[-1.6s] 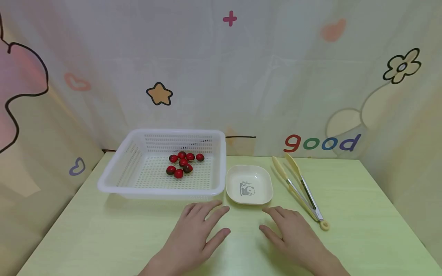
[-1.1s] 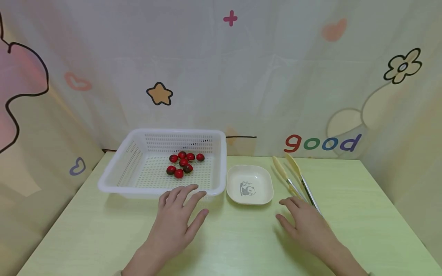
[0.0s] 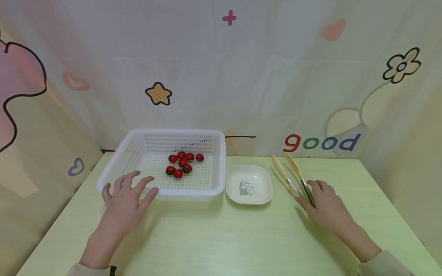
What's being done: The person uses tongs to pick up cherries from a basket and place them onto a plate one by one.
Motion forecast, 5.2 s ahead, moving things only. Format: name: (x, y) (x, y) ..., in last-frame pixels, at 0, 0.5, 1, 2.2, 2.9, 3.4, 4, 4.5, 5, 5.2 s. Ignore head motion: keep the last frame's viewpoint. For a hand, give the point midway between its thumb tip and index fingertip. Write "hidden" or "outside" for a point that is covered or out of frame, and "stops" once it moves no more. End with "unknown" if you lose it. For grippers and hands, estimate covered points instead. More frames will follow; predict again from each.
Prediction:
yellow and steel tongs: (298, 189) (298, 189) (298, 189) (298, 186) (296, 177) (294, 170) (286, 162) (279, 157) (270, 152) (266, 150)
right hand: (299, 187) (300, 188) (299, 193) (301, 191) (300, 182) (298, 173) (290, 165) (283, 162) (275, 158) (271, 155)

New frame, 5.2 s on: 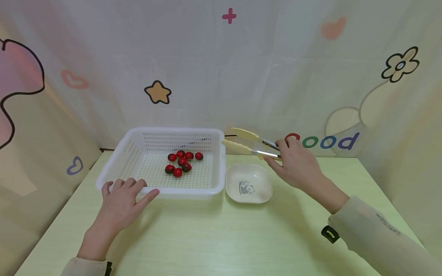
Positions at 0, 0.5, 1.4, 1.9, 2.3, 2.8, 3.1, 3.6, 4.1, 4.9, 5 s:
yellow and steel tongs: (266, 149) (260, 146) (232, 143) (219, 149) (209, 151) (205, 152) (203, 152) (201, 154) (203, 153) (215, 148) (218, 149)
red cherry: (199, 156) (199, 156) (199, 156) (199, 156) (199, 156) (199, 156) (199, 156) (198, 155) (192, 152) (192, 144) (193, 143)
right hand: (271, 154) (265, 150) (241, 146) (227, 149) (222, 153) (219, 150) (217, 151) (216, 151) (216, 151) (226, 151) (228, 151)

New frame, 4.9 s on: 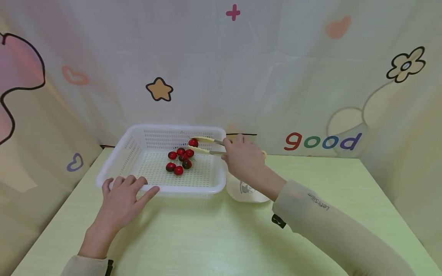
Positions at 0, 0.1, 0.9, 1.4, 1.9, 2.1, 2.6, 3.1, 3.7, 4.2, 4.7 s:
yellow and steel tongs: (217, 147) (220, 147) (255, 154) (272, 164) (273, 180) (271, 183) (270, 187) (271, 190) (268, 181) (271, 183) (275, 183)
red cherry: (193, 143) (194, 142) (224, 142) (242, 152) (242, 169) (240, 174) (239, 179) (237, 177) (237, 177) (240, 177) (244, 177)
right hand: (227, 150) (230, 150) (263, 160) (278, 171) (278, 183) (276, 186) (275, 190) (277, 192) (275, 184) (276, 188) (281, 188)

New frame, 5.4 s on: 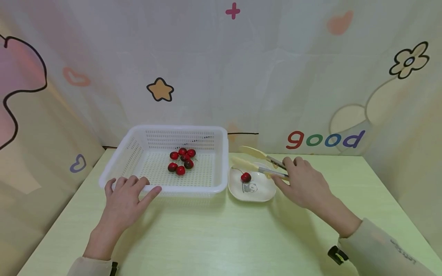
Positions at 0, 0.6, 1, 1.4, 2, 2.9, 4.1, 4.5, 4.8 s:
yellow and steel tongs: (271, 166) (262, 160) (248, 159) (232, 156) (215, 157) (203, 167) (201, 168) (202, 165) (204, 162)
red cherry: (181, 171) (181, 171) (181, 171) (181, 171) (181, 171) (181, 171) (178, 169) (177, 163) (177, 159)
right hand: (278, 171) (270, 165) (256, 163) (244, 160) (226, 159) (214, 166) (213, 168) (214, 166) (217, 165)

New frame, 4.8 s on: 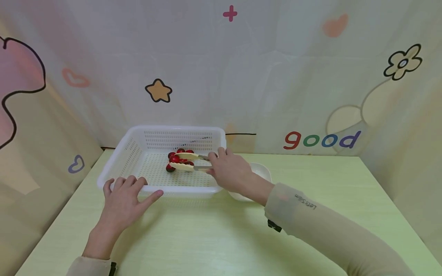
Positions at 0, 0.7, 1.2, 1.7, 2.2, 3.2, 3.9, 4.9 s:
yellow and steel tongs: (202, 163) (214, 159) (227, 156) (242, 157) (257, 160) (271, 172) (264, 178) (268, 169)
red cherry: (175, 159) (182, 151) (193, 146) (208, 144) (224, 144) (243, 163) (252, 183) (260, 191)
right hand: (215, 165) (225, 162) (238, 161) (252, 162) (265, 165) (278, 177) (272, 181) (276, 174)

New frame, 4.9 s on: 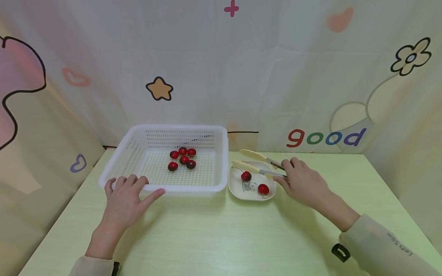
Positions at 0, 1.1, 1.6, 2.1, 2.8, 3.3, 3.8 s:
yellow and steel tongs: (271, 168) (270, 155) (253, 153) (235, 155) (216, 153) (205, 157) (195, 164)
right hand: (279, 173) (276, 161) (261, 159) (245, 159) (227, 156) (216, 161) (204, 166)

